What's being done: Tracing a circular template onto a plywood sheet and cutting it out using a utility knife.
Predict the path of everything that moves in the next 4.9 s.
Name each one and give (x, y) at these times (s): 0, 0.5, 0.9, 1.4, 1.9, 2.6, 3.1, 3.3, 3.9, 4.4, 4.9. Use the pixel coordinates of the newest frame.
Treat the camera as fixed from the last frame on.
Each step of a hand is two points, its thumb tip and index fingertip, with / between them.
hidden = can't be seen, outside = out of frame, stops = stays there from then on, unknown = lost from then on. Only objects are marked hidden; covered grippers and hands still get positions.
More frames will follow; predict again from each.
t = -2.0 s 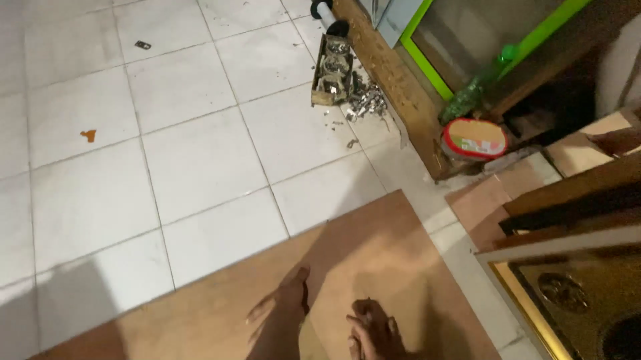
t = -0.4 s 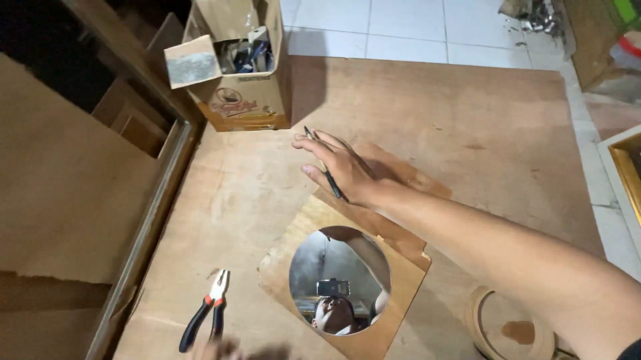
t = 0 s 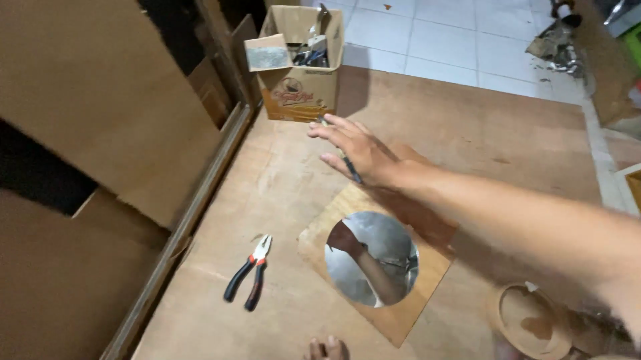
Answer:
black pen: (345, 157) (325, 219) (373, 351) outside (491, 274) (467, 243) (452, 248) (452, 255) (446, 272) (435, 293) (414, 299)
right hand: (323, 153)/(313, 132) (304, 223)/(292, 195) outside/(340, 338) outside (465, 274)/(462, 274) (457, 247)/(452, 250) (442, 249)/(443, 252) (444, 258)/(444, 258) (438, 273)/(441, 281) (424, 295)/(428, 303) (403, 304)/(406, 309)

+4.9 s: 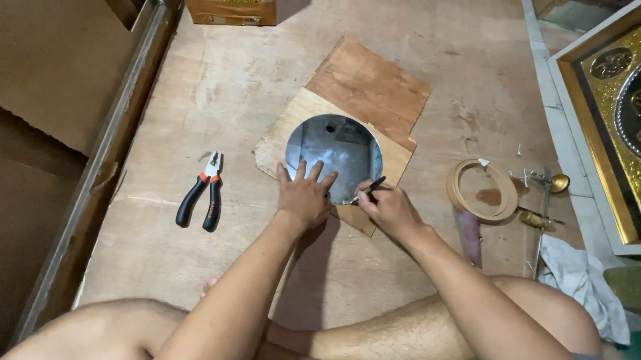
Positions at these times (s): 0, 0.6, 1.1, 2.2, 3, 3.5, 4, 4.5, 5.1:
black pen: (369, 189) (349, 197) (355, 160) (293, 162) (278, 126) (283, 103) (333, 88) (376, 103) (392, 164)
left hand: (324, 201)/(332, 176) (316, 189)/(324, 170) (371, 204)/(365, 189) (378, 208)/(357, 198) (364, 194)/(354, 178) (364, 188)/(354, 176) (370, 190)/(355, 179) (369, 192)/(354, 182) (368, 198)/(354, 181)
right hand: (359, 195)/(362, 202) (338, 202)/(340, 206) (341, 173)/(334, 164) (291, 171)/(308, 167) (274, 142)/(284, 142) (279, 121)/(296, 119) (323, 96)/(333, 105) (365, 108)/(370, 115) (385, 170)/(384, 169)

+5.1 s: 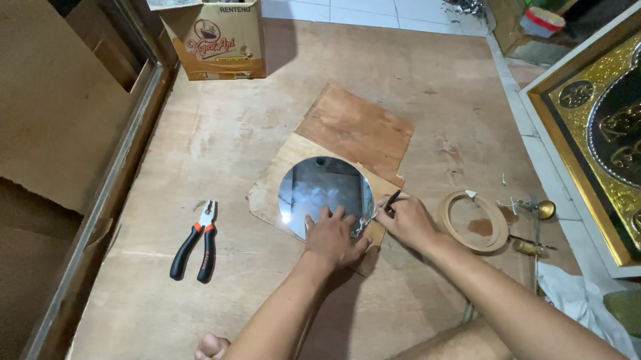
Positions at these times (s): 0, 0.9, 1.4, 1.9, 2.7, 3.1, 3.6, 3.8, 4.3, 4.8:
round mirror: (327, 198) (327, 198) (327, 198) (327, 198) (327, 198) (329, 195) (307, 143) (215, 106) (101, 149) (75, 150)
black pen: (387, 204) (306, 133) (276, 213) (409, 195) (398, 175) (389, 174) (378, 148) (302, 125) (115, 126) (59, 128)
left hand: (366, 241)/(351, 224) (363, 236)/(350, 219) (368, 236)/(351, 224) (317, 197)/(306, 192) (284, 195)/(269, 199) (276, 198)/(266, 198) (262, 156)/(257, 145) (152, 125)/(156, 122) (42, 174)/(42, 160) (6, 178)/(19, 161)
right hand: (380, 211)/(379, 209) (298, 144)/(308, 148) (281, 223)/(291, 219) (401, 202)/(394, 196) (387, 192)/(384, 180) (379, 188)/(377, 177) (367, 160)/(366, 150) (291, 140)/(291, 127) (122, 144)/(113, 138) (70, 147)/(63, 142)

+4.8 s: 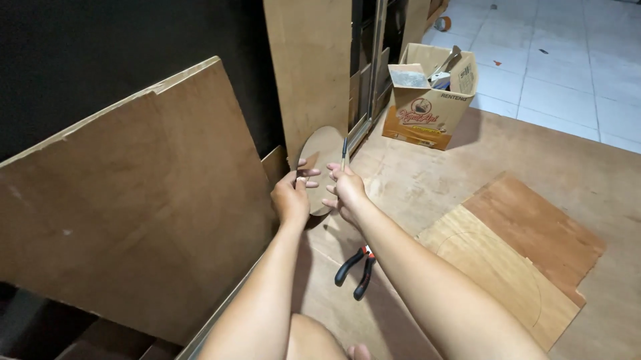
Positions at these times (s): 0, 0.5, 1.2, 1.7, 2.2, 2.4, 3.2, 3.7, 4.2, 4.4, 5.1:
round mirror: (322, 168) (322, 172) (336, 174) stops
black pen: (344, 157) (365, 174) (481, 294) (405, 287) (397, 297) stops
light plywood sheet: (496, 280) (496, 280) (496, 280) (496, 280) (510, 285) (515, 286) (496, 275) (497, 288) stops
reddish-brown plywood piece: (535, 228) (535, 228) (535, 228) (535, 228) (543, 230) (569, 258) (583, 284) (604, 298) stops
left hand: (305, 176)/(316, 169) (307, 166)/(286, 161) (476, 305)/(465, 300) (399, 297)/(392, 290) (501, 331)/(467, 297) (493, 304)/(458, 270) (488, 316)/(463, 261) outside outside outside outside
right hand: (336, 169)/(329, 163) (355, 186)/(349, 182) (477, 320)/(474, 306) (448, 323)/(443, 329) outside/(548, 338) outside/(517, 340) (528, 343)/(535, 326) outside outside outside outside

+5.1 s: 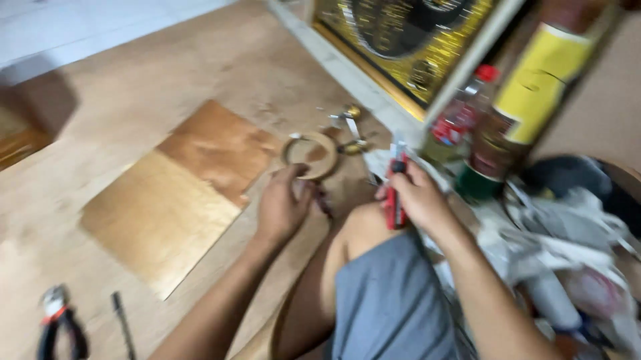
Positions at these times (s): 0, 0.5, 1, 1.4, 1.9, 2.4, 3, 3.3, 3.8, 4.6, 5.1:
light plywood sheet: (160, 220) (136, 223) (140, 227) (140, 227) (140, 227) (140, 227) (140, 227) (140, 227) (139, 228) (123, 210) (82, 204)
reddish-brown plywood piece: (220, 151) (202, 154) (212, 154) (212, 154) (212, 154) (212, 154) (212, 154) (212, 154) (209, 161) (208, 138) (239, 79)
red utility knife: (395, 190) (212, 191) (127, 157) (121, 157) (126, 160) (153, 180) (194, 211) (219, 229) (240, 242) (270, 246) (270, 246)
left hand: (308, 188)/(306, 169) (188, 254)/(162, 228) (179, 251)/(153, 233) (179, 250)/(152, 232) (180, 249)/(153, 232) (175, 250)/(151, 235) (186, 251)/(162, 237) (189, 250)/(165, 235) (190, 250)/(168, 235) (78, 240)/(67, 249) (44, 230)/(8, 252)
right hand: (394, 179)/(387, 176) (197, 181)/(207, 187) (129, 162)/(140, 168) (125, 164)/(138, 166) (125, 168)/(140, 164) (141, 190)/(169, 187) (187, 221)/(207, 219) (212, 239)/(230, 238) (235, 249)/(250, 248) (220, 141)/(235, 132) (242, 86)/(261, 83)

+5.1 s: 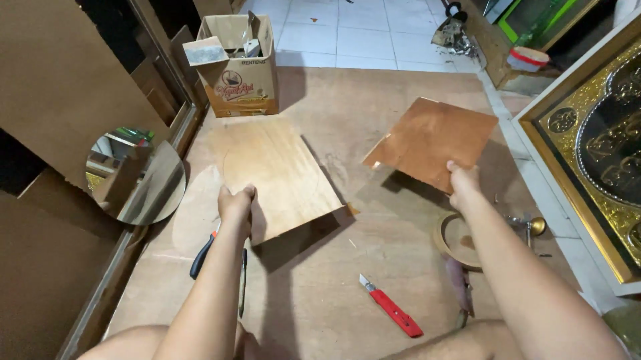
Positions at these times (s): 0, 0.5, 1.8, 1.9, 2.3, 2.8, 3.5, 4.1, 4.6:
light plywood sheet: (277, 176) (308, 206) (336, 273) (326, 258) (306, 208) (302, 223) (295, 215) stops
reddish-brown plywood piece: (434, 143) (396, 97) (414, 78) stops
red utility knife: (393, 308) (393, 308) (406, 229) (409, 225) (380, 250) (379, 237) (346, 198) stops
left hand: (259, 184)/(230, 184) (278, 210)/(266, 207) (368, 294)/(338, 248) (355, 287)/(335, 234) (336, 254)/(324, 222) (346, 274)/(329, 233) (336, 271)/(323, 227) (334, 268)/(325, 226) (335, 266)/(323, 225)
right hand: (449, 155)/(466, 160) (393, 139)/(391, 151) (399, 236)/(407, 232) (398, 234)/(403, 232) (371, 241)/(372, 237) (370, 224)/(367, 232) (340, 201)/(349, 207) stops

